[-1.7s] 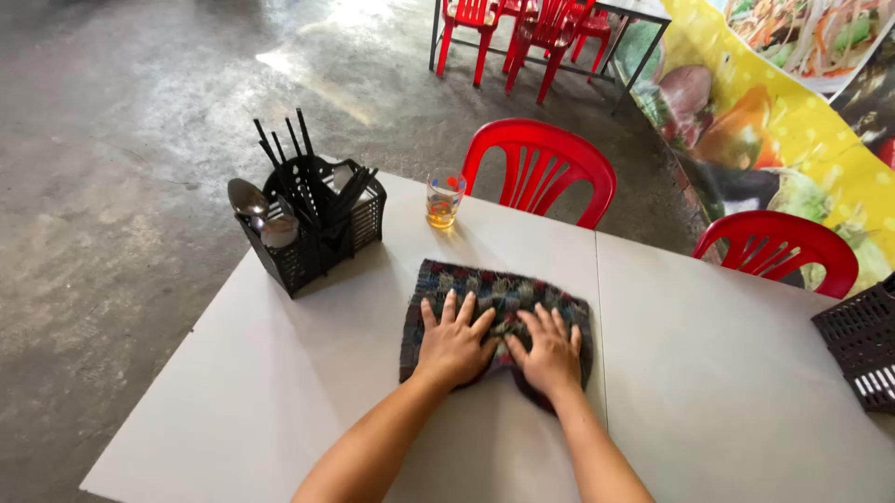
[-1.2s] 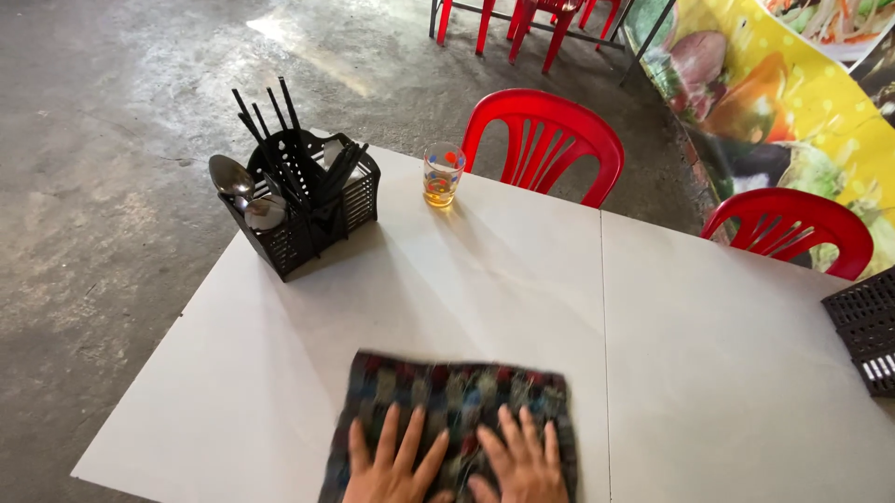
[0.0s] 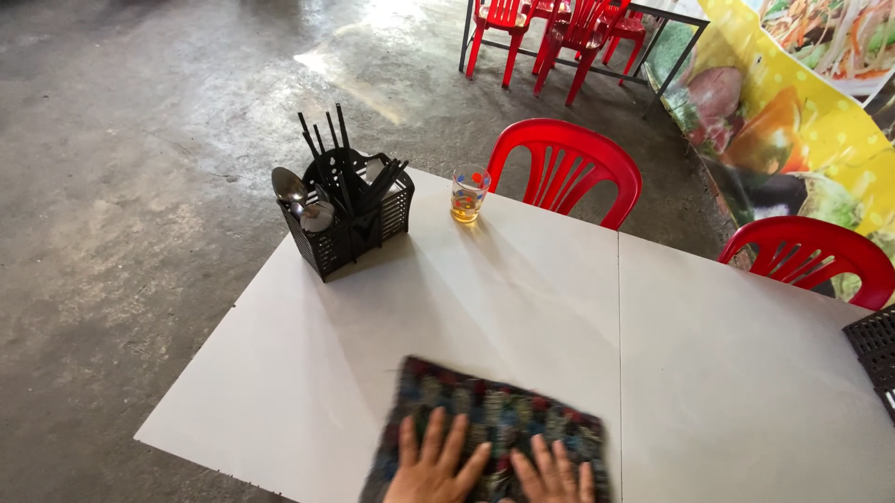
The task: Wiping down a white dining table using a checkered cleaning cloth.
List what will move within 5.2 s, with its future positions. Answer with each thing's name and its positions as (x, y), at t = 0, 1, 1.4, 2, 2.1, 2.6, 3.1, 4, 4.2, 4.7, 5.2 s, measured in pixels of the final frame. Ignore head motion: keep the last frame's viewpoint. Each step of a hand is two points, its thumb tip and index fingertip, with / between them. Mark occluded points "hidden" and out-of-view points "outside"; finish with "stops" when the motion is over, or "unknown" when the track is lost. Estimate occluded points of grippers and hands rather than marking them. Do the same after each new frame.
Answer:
dark checkered cleaning cloth: (492, 440) (566, 289) (569, 255) (568, 253) (567, 252) (566, 253) (572, 256) (542, 302) (526, 336) (504, 441) (530, 352)
polka-dot drinking glass: (468, 196) (468, 196) (468, 196) (468, 196) (468, 196) (439, 200) (431, 202) stops
left hand: (476, 484)/(482, 438) (561, 291)/(563, 267) (567, 251)/(565, 231) (515, 180)/(508, 136) (511, 186)/(497, 139) (449, 202)/(446, 180) (576, 231)/(566, 202) (536, 308)/(522, 275) (523, 349)/(511, 312) (498, 478)/(492, 415) (526, 361)/(520, 323)
right hand: (510, 484)/(518, 447) (568, 297)/(583, 278) (575, 259)/(589, 242) (576, 254)/(593, 239) (576, 254)/(592, 239) (572, 253)/(589, 239) (567, 250)/(588, 237) (537, 311)/(556, 284) (525, 348)/(544, 318) (510, 472)/(527, 424) (532, 363)/(552, 337)

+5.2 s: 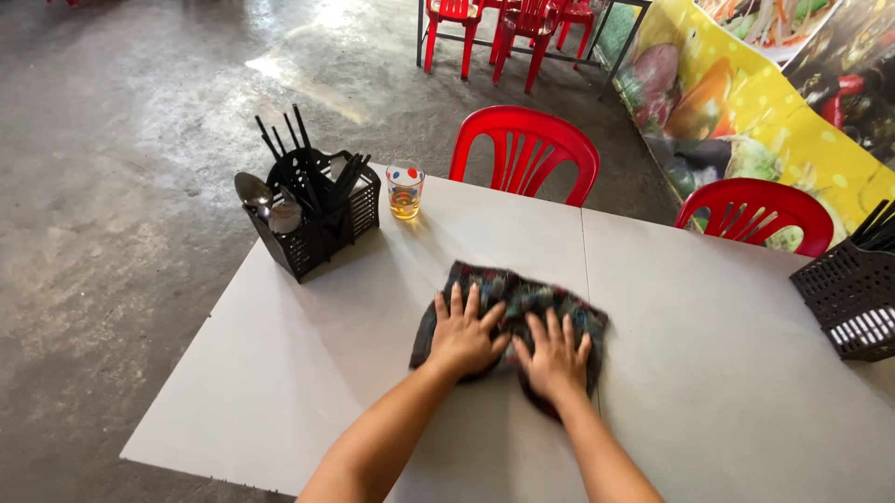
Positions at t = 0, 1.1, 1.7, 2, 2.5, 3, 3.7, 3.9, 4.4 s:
dark checkered cleaning cloth: (512, 328) (492, 350) (472, 433) (480, 398) (394, 407) (327, 360) (439, 413) (444, 409) (621, 382)
left hand: (508, 337)/(500, 301) (487, 365)/(483, 327) (474, 474)/(468, 421) (482, 418)/(484, 372) (419, 430)/(412, 377) (336, 380)/(333, 347) (406, 422)/(401, 384) (377, 406)/(375, 389) (397, 422)/(390, 393)
right hand: (515, 340)/(532, 313) (497, 360)/(511, 332) (482, 468)/(488, 422) (488, 420)/(499, 380) (458, 432)/(458, 394) (460, 428)/(469, 392) (463, 411)/(481, 398) (396, 465)/(396, 402) (568, 371)/(592, 349)

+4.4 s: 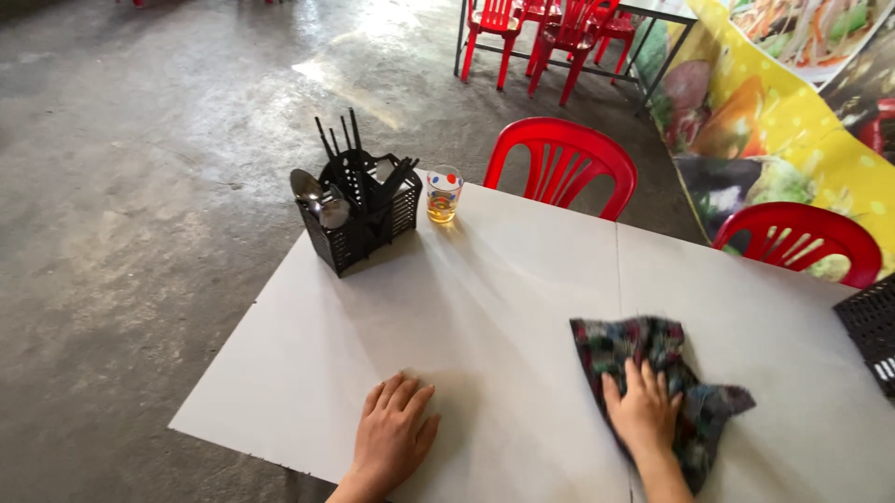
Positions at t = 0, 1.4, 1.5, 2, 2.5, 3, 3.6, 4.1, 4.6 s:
dark checkered cleaning cloth: (653, 391) (537, 325) (565, 311) (528, 288) (629, 276) (578, 242) (601, 285) (525, 382) (477, 376)
left hand: (432, 416)/(426, 388) (497, 314)/(478, 286) (508, 321)/(486, 289) (522, 335)/(495, 293) (523, 333)/(496, 298) (524, 335)/(502, 307) (517, 335)/(496, 301) (561, 393)/(554, 340) (495, 378)/(491, 334)
right hand: (599, 378)/(624, 357) (491, 339)/(494, 313) (524, 316)/(533, 288) (487, 292)/(500, 267) (578, 255)/(604, 245) (536, 230)/(551, 213) (552, 271)/(577, 253) (500, 402)/(515, 355) (558, 401)/(560, 376)

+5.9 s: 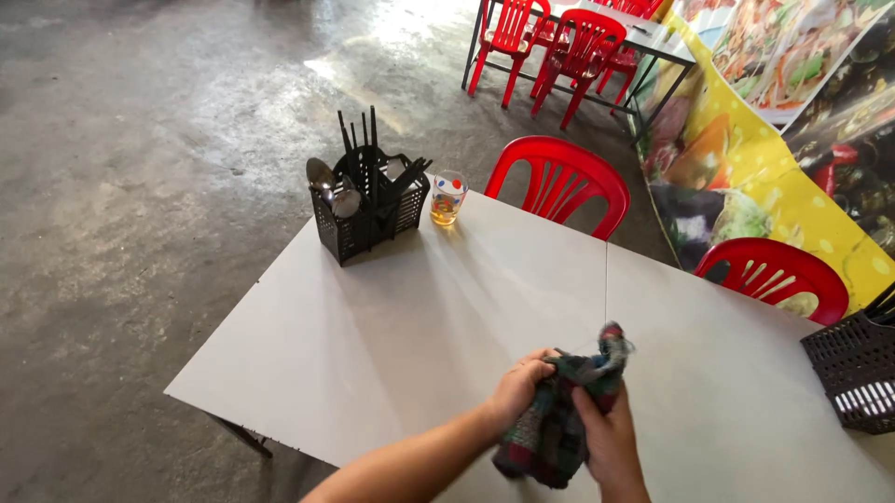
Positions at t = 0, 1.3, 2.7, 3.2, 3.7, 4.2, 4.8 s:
dark checkered cleaning cloth: (562, 409) (529, 382) (633, 434) (544, 402) (635, 429) (541, 403) (611, 430)
left hand: (551, 369)/(563, 366) (486, 354)/(472, 322) (485, 355)/(477, 334) (481, 351)/(475, 336) (484, 348)/(477, 338) stops
right hand: (591, 387)/(598, 362) (473, 384)/(479, 344) (575, 404)/(600, 382) (475, 406)/(483, 365) (578, 405)/(602, 384) (476, 397)/(488, 358) (553, 402)/(578, 379)

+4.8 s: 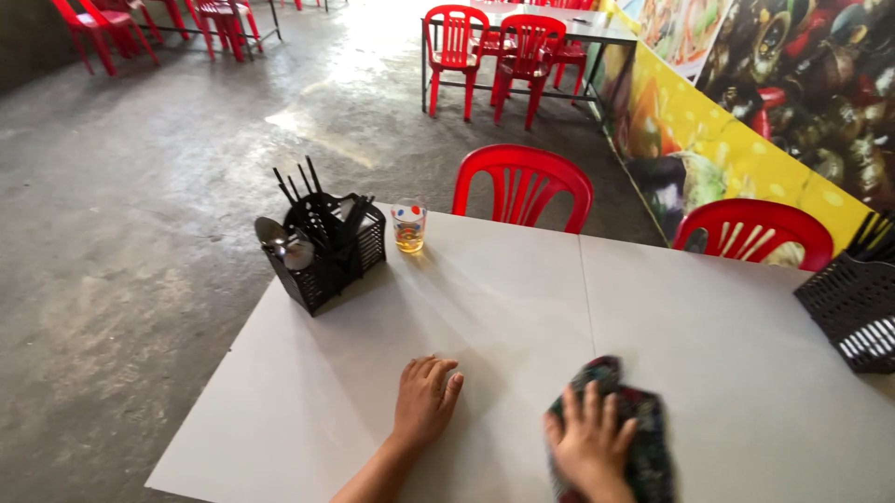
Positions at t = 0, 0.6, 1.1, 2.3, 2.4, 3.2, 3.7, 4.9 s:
dark checkered cleaning cloth: (611, 436) (540, 374) (599, 415) (275, 409) (291, 408) (321, 405) (478, 425) (559, 362)
left hand: (459, 374)/(453, 364) (445, 370)/(441, 354) (460, 380)/(454, 362) (324, 402)/(289, 372) (333, 398)/(298, 370) (352, 410)/(325, 371) (511, 464)/(497, 405) (427, 346)/(407, 323)
right hand: (547, 417)/(570, 388) (480, 370)/(487, 337) (537, 400)/(559, 371) (537, 369)/(529, 360) (535, 370)/(528, 361) (560, 368)/(556, 364) (562, 370)/(557, 364) (508, 337)/(540, 313)

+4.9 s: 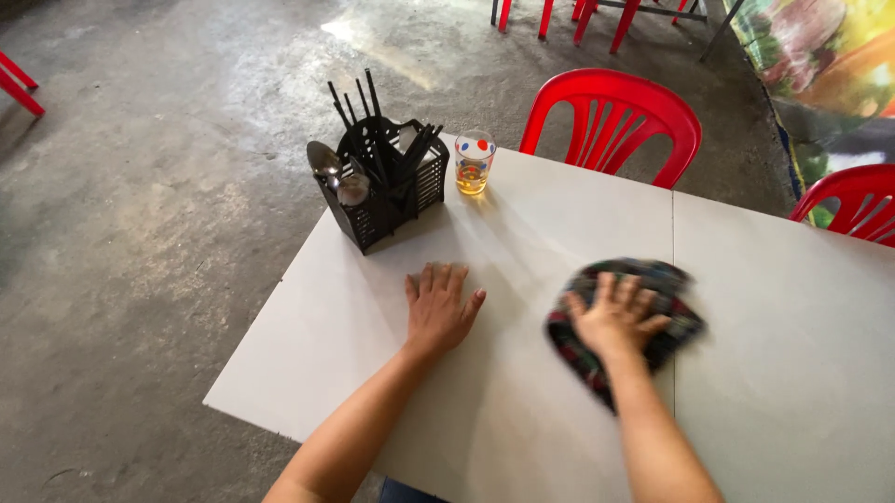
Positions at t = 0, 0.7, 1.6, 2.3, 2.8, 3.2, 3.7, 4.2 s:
dark checkered cleaning cloth: (624, 328) (551, 370) (588, 332) (584, 262) (555, 407) (542, 406) (549, 298) (509, 418)
left hand: (481, 295)/(461, 268) (562, 366)/(569, 335) (594, 342)/(590, 298) (595, 267)/(584, 236) (567, 431)/(553, 370) (552, 429)/(539, 368) (559, 305)/(549, 271) (519, 443)/(507, 378)
right hand: (569, 294)/(609, 273) (505, 409)/(512, 352) (579, 348)/(588, 314) (581, 271)/(586, 247) (550, 432)/(554, 386) (538, 431)/(542, 381) (550, 309)/(553, 279) (509, 441)/(515, 394)

